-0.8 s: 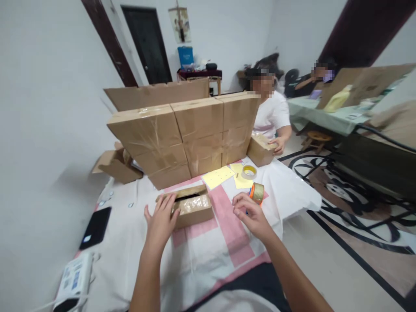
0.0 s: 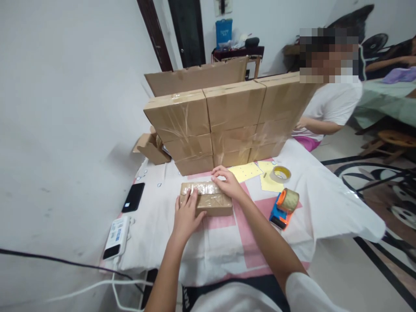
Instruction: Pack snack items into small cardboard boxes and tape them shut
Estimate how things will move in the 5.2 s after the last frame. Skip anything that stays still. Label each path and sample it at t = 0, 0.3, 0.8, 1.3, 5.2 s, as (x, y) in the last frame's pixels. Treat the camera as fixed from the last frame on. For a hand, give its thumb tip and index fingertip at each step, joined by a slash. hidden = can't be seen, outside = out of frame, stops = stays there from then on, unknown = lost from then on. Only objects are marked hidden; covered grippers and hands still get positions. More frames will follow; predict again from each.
left hand: (202, 210)/(198, 189) (202, 210)/(201, 191) (181, 209)/(184, 204) (144, 190)/(136, 192) (178, 186)/(176, 184)
right hand: (211, 178)/(213, 183) (207, 188)/(209, 192) (224, 187)/(228, 183) (239, 204)/(240, 204) (209, 174)/(210, 176)

